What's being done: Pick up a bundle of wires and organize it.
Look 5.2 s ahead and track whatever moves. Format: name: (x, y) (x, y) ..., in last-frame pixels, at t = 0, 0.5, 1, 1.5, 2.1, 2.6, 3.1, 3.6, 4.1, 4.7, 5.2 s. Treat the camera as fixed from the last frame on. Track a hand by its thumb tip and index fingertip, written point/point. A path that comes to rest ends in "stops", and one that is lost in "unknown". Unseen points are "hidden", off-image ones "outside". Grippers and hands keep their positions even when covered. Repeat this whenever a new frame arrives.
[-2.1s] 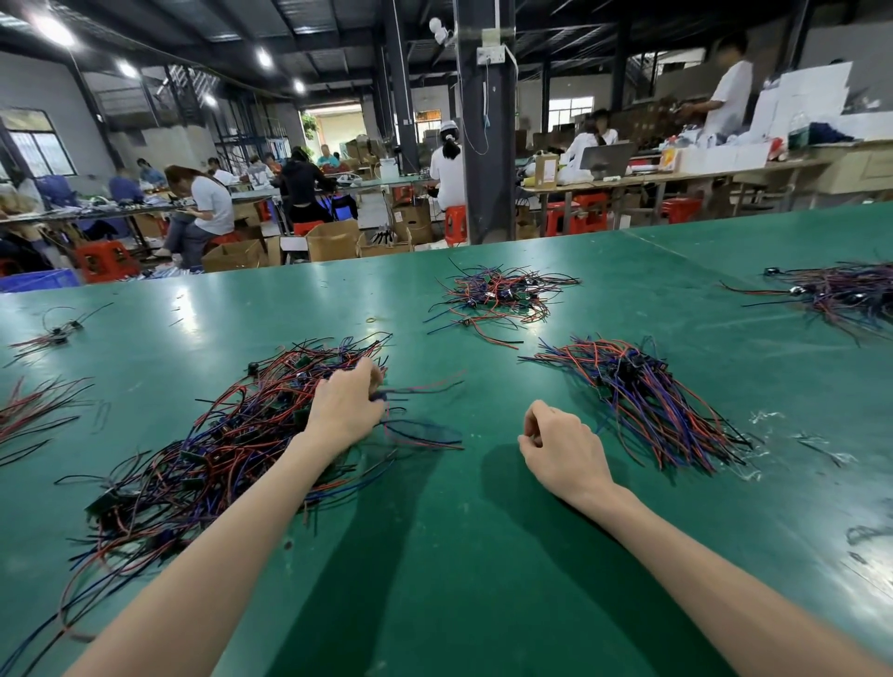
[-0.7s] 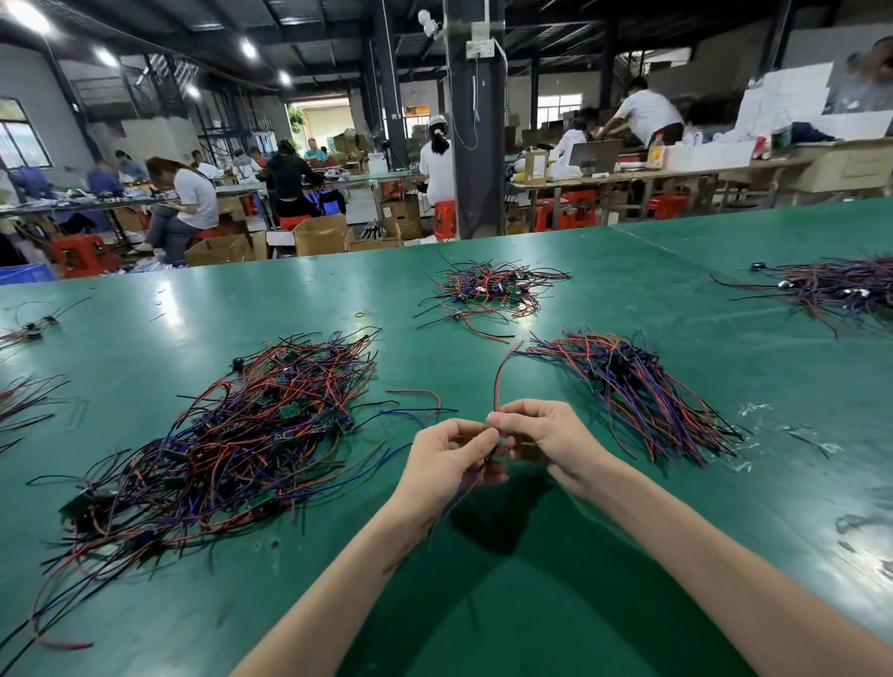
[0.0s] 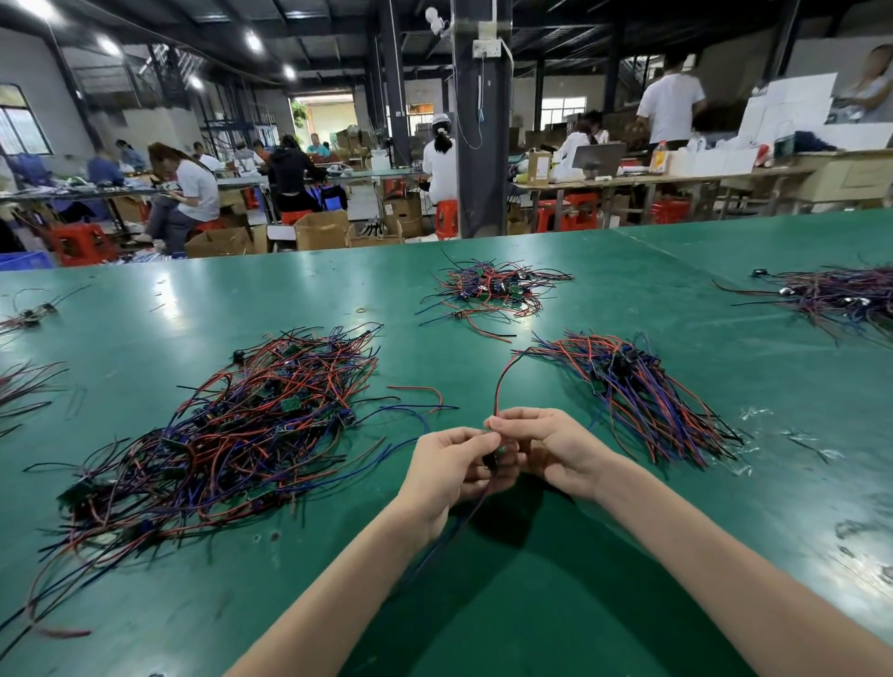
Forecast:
small circuit module with red, blue and black wires: (493, 456) (487, 461) (483, 460) (489, 468) (498, 480) (498, 481) (487, 462) (479, 462) (484, 475) (477, 467) (490, 476)
left hand: (500, 439)/(508, 445) (494, 447)/(504, 449) (494, 444)/(498, 449) (500, 451)/(495, 458) (512, 464)/(507, 472) (512, 465)/(507, 473) (494, 443)/(492, 453) (485, 445)/(479, 452) (502, 457)/(493, 465) (479, 450)/(483, 457) (498, 459)/(489, 466)
right hand: (488, 429)/(487, 426) (482, 435)/(478, 433) (477, 432)/(476, 435) (488, 408)/(498, 412) (521, 382)/(530, 389) (536, 375)/(540, 389) (486, 403)/(489, 424) (475, 408)/(490, 412) (517, 381)/(528, 386) (465, 429)/(478, 440) (513, 386)/(525, 396)

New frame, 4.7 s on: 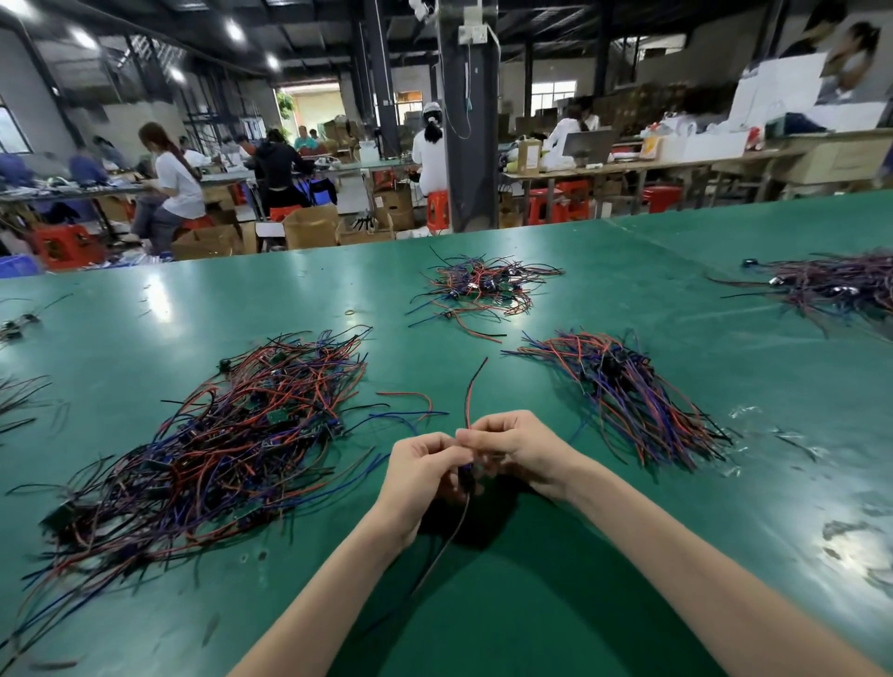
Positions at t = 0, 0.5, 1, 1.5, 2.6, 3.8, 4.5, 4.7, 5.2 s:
small circuit module with red, blue and black wires: (466, 476) (479, 484) (453, 455) (438, 437) (436, 427) (384, 396) (444, 426) (412, 407) (371, 398)
left hand: (468, 459)/(471, 467) (486, 467)/(477, 476) (454, 433)/(455, 442) (429, 407)/(443, 425) (455, 435)/(440, 415) (407, 397)/(386, 384) (462, 434)/(446, 414) (434, 414)/(415, 397) (391, 399)/(372, 388)
right hand: (453, 438)/(466, 450) (502, 390)/(513, 401) (498, 389)/(503, 400) (442, 460)/(451, 468) (452, 466)/(455, 469) (495, 376)/(497, 437) (453, 457)/(472, 469) (462, 464)/(474, 471) (455, 463)/(467, 472)

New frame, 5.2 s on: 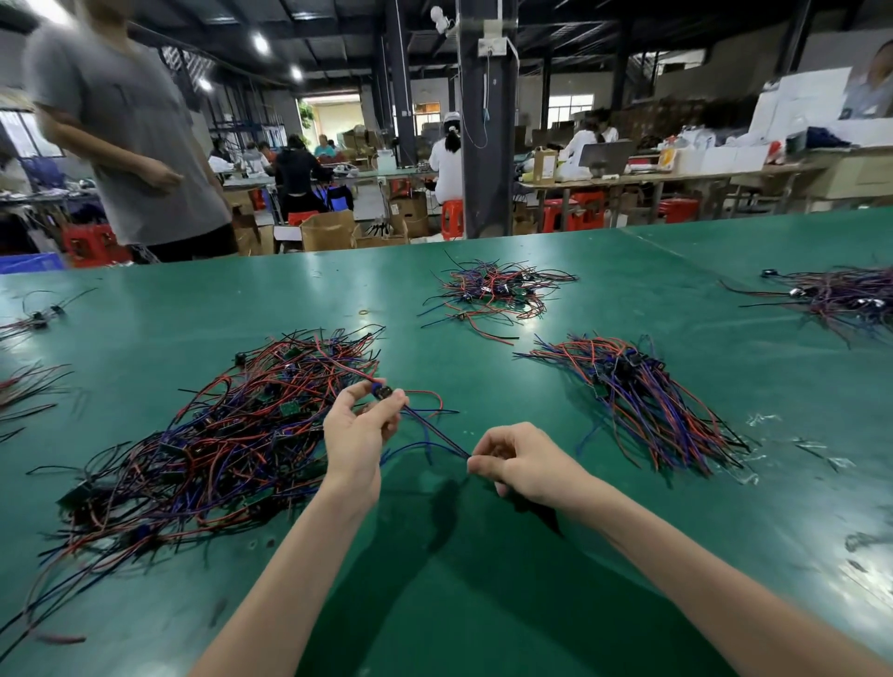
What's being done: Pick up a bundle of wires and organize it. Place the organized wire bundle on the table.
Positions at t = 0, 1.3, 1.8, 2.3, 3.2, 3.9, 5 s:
small circuit module with red, blue and black wires: (382, 392) (418, 399) (384, 392) (449, 417) (622, 374) hidden hidden
small circuit module with red, blue and black wires: hidden hidden hidden hidden (388, 414) (388, 414) (360, 423)
left hand: (403, 395)/(384, 382) (438, 403)/(423, 383) (403, 394)/(386, 381) (468, 429)/(455, 410) (397, 435)/(399, 415) (404, 429)/(398, 409) (342, 448)/(351, 411)
right hand: (465, 461)/(476, 470) (465, 452)/(476, 462) (455, 469)/(466, 478) (454, 455)/(464, 465) (625, 389)/(629, 392) (472, 424)/(489, 395) (457, 423)/(448, 413)

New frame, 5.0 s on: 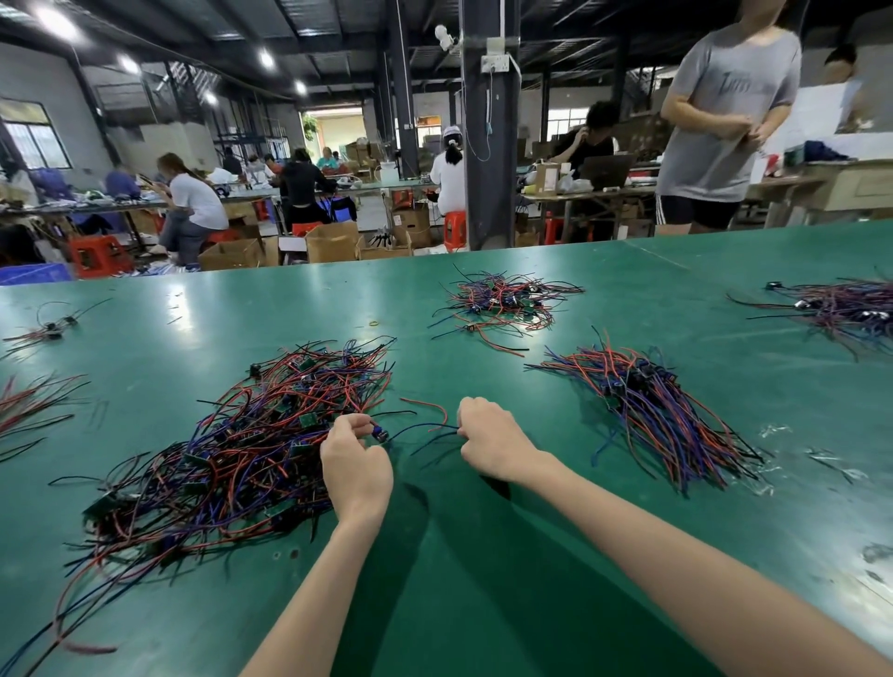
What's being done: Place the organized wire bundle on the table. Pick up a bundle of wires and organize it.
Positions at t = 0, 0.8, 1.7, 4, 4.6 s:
small circuit module with red, blue and black wires: (380, 434) (394, 444) (462, 471) (462, 341) (462, 341)
small circuit module with red, blue and black wires: hidden hidden hidden (332, 358) (387, 349)
left hand: (362, 459)/(370, 422) (375, 458)/(384, 419) (394, 452)/(398, 403) (412, 459)/(420, 460) (380, 399)/(373, 376)
right hand: (474, 434)/(464, 424) (479, 441)/(470, 435) (470, 467)/(458, 454) (360, 338)/(358, 346) (420, 328)/(417, 340)

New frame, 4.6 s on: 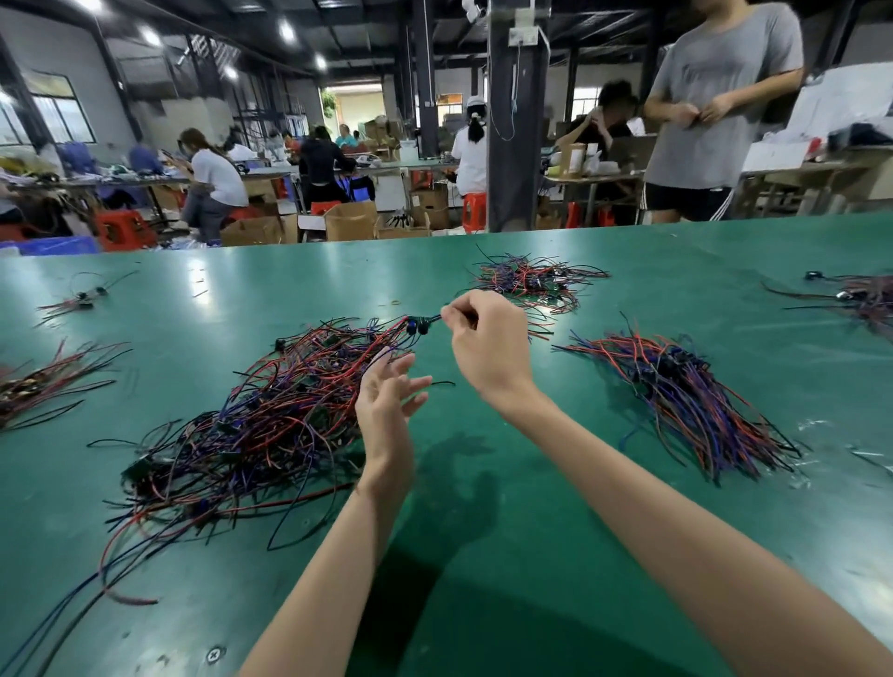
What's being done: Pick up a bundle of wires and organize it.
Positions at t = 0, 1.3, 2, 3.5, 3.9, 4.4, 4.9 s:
small circuit module with red, blue and black wires: (417, 325) (542, 360) (527, 377) (515, 445) (523, 457) (516, 459) (529, 443)
left hand: (408, 375)/(401, 352) (367, 367)/(383, 373) (457, 380)/(461, 422) (504, 407)/(509, 413) (509, 418)/(512, 421) (449, 382)/(451, 391) (464, 377)/(472, 388)
right hand: (450, 306)/(447, 317) (568, 353)/(565, 367) (537, 400)/(532, 404) (501, 422)/(510, 446) (508, 432)/(522, 453) (507, 441)/(514, 458) (517, 427)/(519, 443)

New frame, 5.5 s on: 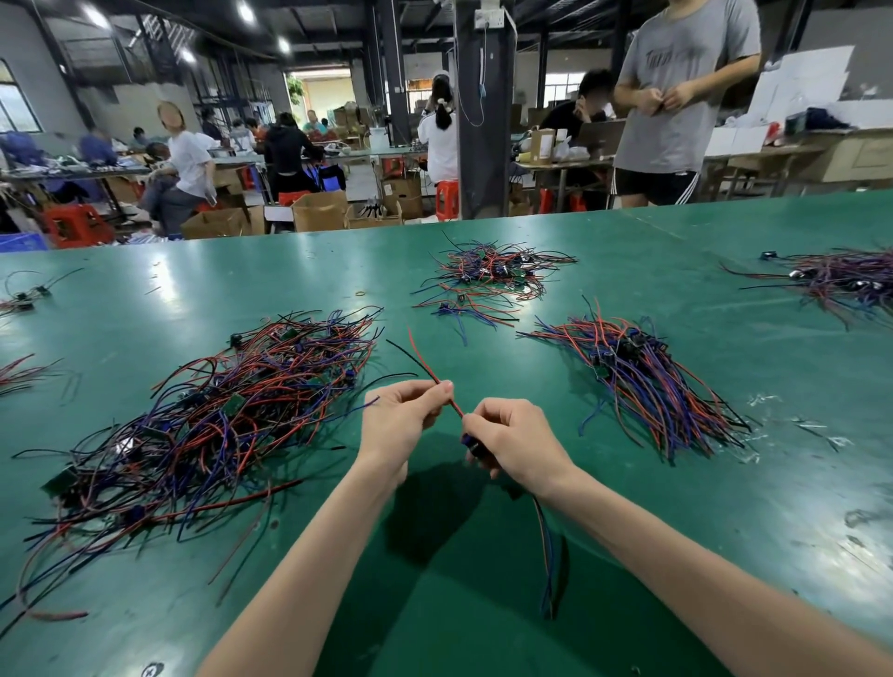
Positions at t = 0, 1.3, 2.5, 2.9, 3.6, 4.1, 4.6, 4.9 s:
small circuit module with red, blue and black wires: (473, 442) (472, 460) (478, 433) (470, 444) (459, 451) (441, 446) (475, 353) (519, 346)
left hand: (450, 387)/(451, 393) (398, 360)/(386, 374) (467, 386)/(470, 395) (444, 382)/(447, 394) (375, 359)/(380, 370) (359, 353)/(364, 362) (374, 357)/(378, 365) (392, 365)/(394, 371)
right hand: (467, 423)/(467, 442) (465, 442)/(470, 459) (473, 405)/(476, 434) (463, 422)/(463, 444) (444, 432)/(445, 453) (456, 460)/(438, 443) (520, 384)/(488, 357) (540, 334)/(533, 330)

